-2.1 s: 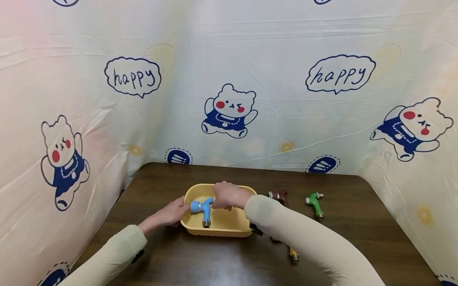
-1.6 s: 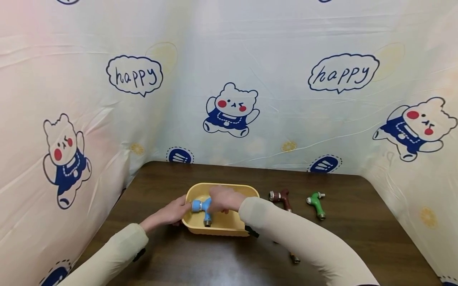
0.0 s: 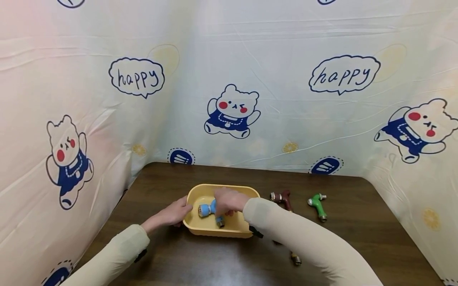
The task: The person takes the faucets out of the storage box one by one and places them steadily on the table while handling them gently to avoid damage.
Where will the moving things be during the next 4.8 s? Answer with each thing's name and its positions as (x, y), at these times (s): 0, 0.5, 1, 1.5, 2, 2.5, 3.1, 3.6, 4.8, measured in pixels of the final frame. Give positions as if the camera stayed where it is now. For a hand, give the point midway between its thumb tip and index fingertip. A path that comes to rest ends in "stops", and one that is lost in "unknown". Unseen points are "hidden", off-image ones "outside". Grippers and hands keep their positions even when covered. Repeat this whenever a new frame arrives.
blue faucet: (213, 210) (219, 210) (220, 210) (220, 210) (220, 210) (220, 210) (220, 209) stops
right hand: (214, 213) (222, 213) (221, 205) (218, 214) (219, 213) (218, 213) (218, 210) (219, 210) (223, 211)

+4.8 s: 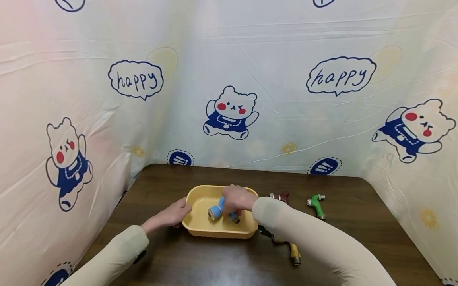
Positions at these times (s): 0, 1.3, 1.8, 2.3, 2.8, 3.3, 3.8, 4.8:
blue faucet: (223, 209) (228, 209) (229, 209) (231, 208) (234, 207) (236, 206) (239, 207) (247, 207)
right hand: (222, 212) (227, 211) (229, 211) (230, 211) (234, 210) (236, 210) (239, 210) (250, 210)

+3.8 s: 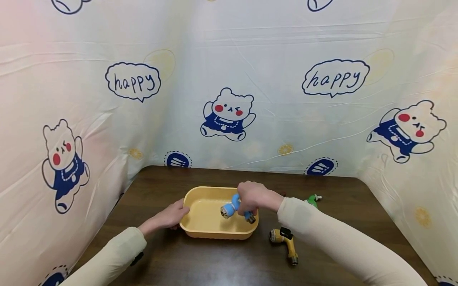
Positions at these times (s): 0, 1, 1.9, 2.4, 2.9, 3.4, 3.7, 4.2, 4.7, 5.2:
blue faucet: (236, 207) (244, 207) (254, 209) (259, 210) (264, 211) (268, 213) (269, 214) (273, 216) (277, 219) (281, 223)
right hand: (237, 211) (248, 210) (257, 214) (262, 216) (265, 218) (269, 220) (271, 220) (274, 224) (279, 226) (283, 230)

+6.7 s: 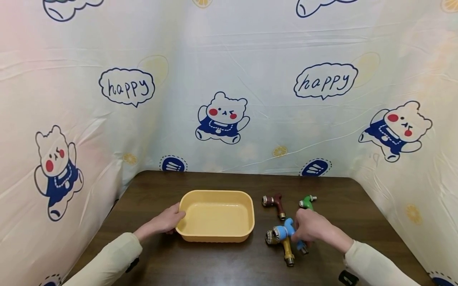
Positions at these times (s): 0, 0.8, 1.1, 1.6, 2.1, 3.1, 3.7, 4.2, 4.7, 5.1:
blue faucet: (289, 232) (296, 234) (299, 235) (305, 235) (311, 237) (319, 239) (324, 240) (326, 240) stops
right hand: (294, 238) (298, 242) (301, 244) (307, 245) (314, 247) (322, 250) (326, 251) stops

